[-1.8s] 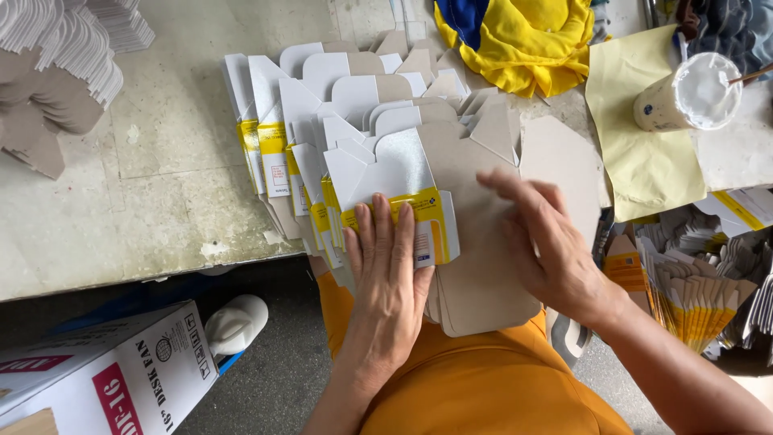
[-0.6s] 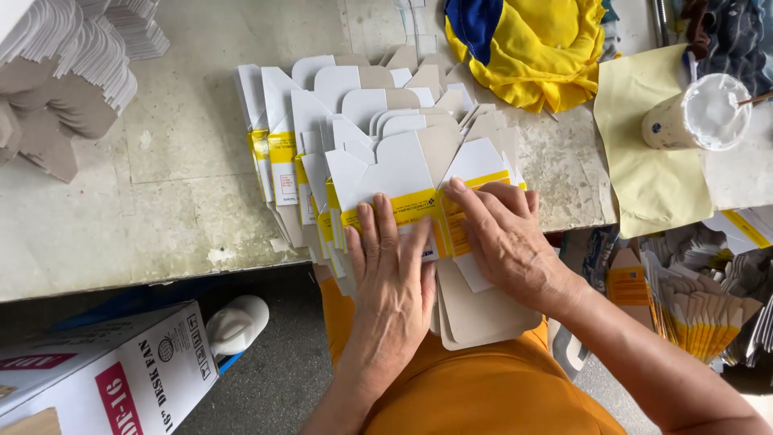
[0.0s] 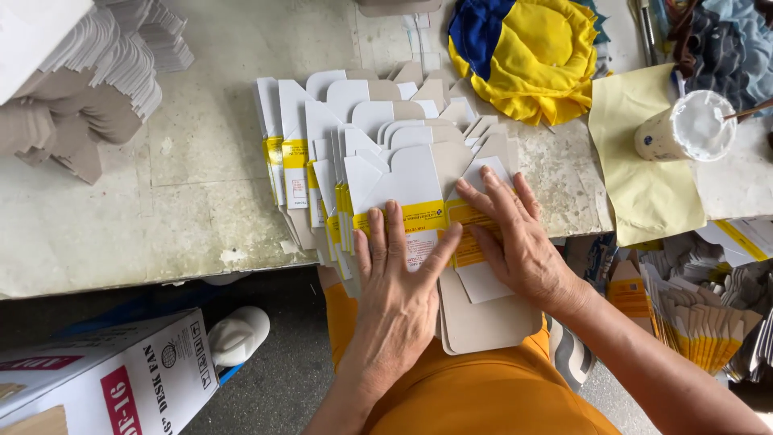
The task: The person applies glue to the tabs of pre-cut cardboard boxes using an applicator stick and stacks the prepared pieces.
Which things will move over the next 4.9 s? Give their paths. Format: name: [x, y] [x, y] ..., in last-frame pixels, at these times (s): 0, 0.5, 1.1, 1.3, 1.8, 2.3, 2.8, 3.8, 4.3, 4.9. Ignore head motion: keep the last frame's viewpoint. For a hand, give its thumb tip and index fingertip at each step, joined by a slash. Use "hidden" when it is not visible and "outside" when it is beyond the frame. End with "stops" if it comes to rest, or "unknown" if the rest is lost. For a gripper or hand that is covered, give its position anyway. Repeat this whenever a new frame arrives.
white and yellow cardboard box blank: [449, 236] [446, 251] [446, 251] [446, 251] hidden hidden hidden hidden hidden hidden
white and yellow cardboard box blank: hidden hidden hidden [441, 124] [431, 230] [467, 231] [477, 236] [478, 240] [469, 238] [471, 240]
left hand: [432, 272]/[433, 218] [453, 270]/[449, 232] [447, 269]/[446, 231] [441, 278]/[434, 253] [400, 303]/[401, 306] [421, 266]/[409, 208] [435, 276]/[422, 224] [447, 279]/[427, 229] stops

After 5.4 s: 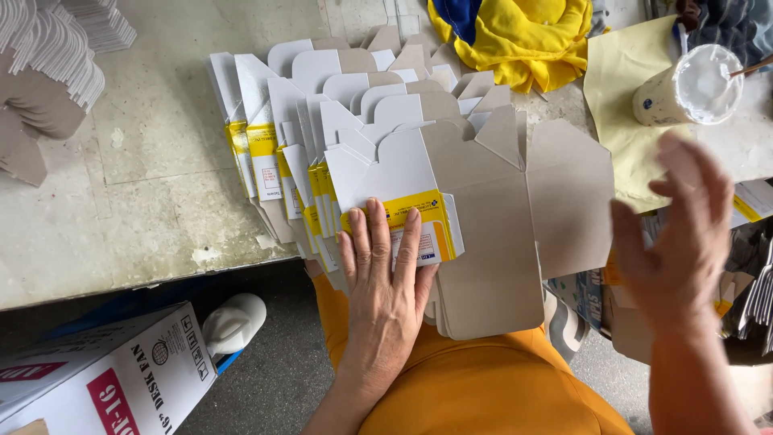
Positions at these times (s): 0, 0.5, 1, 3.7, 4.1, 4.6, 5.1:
white and yellow cardboard box blank: [467, 224] [453, 232] [448, 227] [447, 238] hidden hidden hidden
white and yellow cardboard box blank: hidden hidden hidden [438, 56] [419, 215] [442, 206] [463, 213]
left hand: [438, 268]/[414, 216] [437, 269]/[415, 217] [442, 272]/[416, 217] [440, 254]/[434, 226] [415, 264]/[404, 267] [370, 264]/[327, 203] [423, 262]/[401, 206]
right hand: [615, 211]/[641, 166] [487, 238]/[543, 152] [476, 225]/[501, 176] [709, 320]/[672, 193] [453, 254]/[447, 184] [451, 244]/[466, 179] [444, 258]/[480, 184]

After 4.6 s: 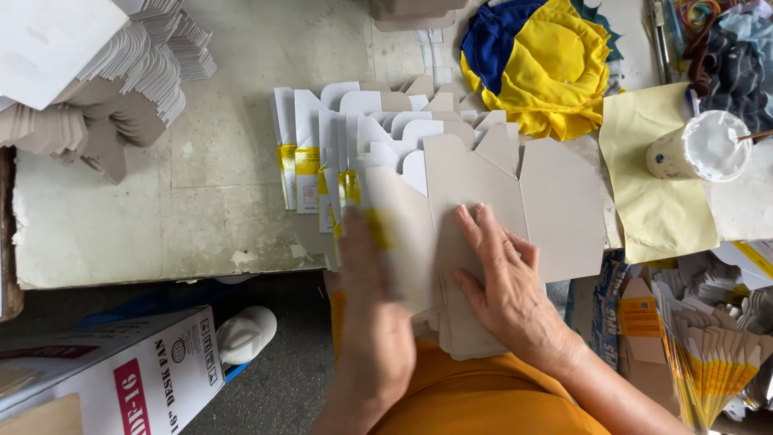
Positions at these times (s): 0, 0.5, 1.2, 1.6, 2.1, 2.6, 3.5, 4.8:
white and yellow cardboard box blank: [459, 236] [477, 245] [472, 256] [489, 248] [480, 247] [481, 248] [477, 243] [457, 246]
left hand: [393, 283]/[361, 226] [439, 288]/[422, 234] [435, 291]/[421, 246] [442, 286]/[429, 239] [451, 288]/[428, 236] [451, 288]/[428, 238] [443, 283]/[429, 242] [462, 267]/[436, 200]
right hand: [466, 273]/[481, 213] [459, 285]/[492, 218] [766, 181]/[718, 157] [687, 188]/[693, 162] [500, 249]/[478, 236] [504, 237]/[473, 222] [572, 283]/[665, 174] [488, 225]/[507, 164]

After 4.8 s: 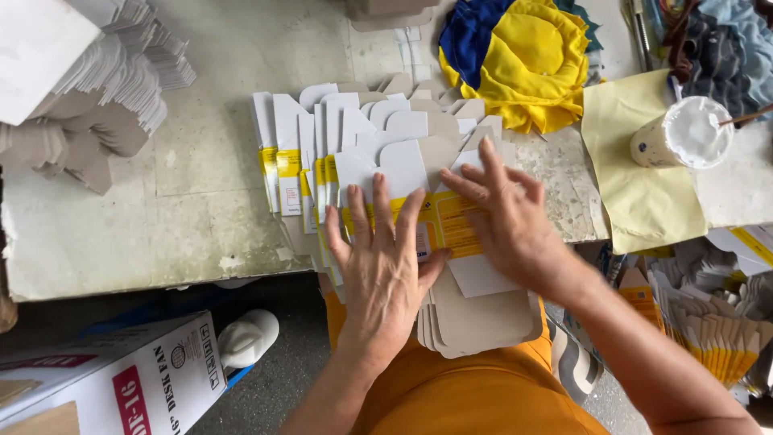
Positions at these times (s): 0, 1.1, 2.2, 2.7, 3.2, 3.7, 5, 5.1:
white and yellow cardboard box blank: hidden hidden hidden hidden hidden [432, 233] [470, 221] [469, 231]
yellow and blue cloth pad: [517, 63] [465, 215] [511, 50] [521, 52] stops
left hand: [446, 257]/[415, 189] [450, 273]/[383, 181] [455, 273]/[435, 205] [458, 269]/[440, 205] [456, 270]/[436, 204] [421, 298]/[420, 283] [425, 260]/[406, 203] [421, 267]/[416, 217]
right hand: [472, 214]/[483, 150] [462, 257]/[430, 172] [525, 93]/[524, 6] unknown

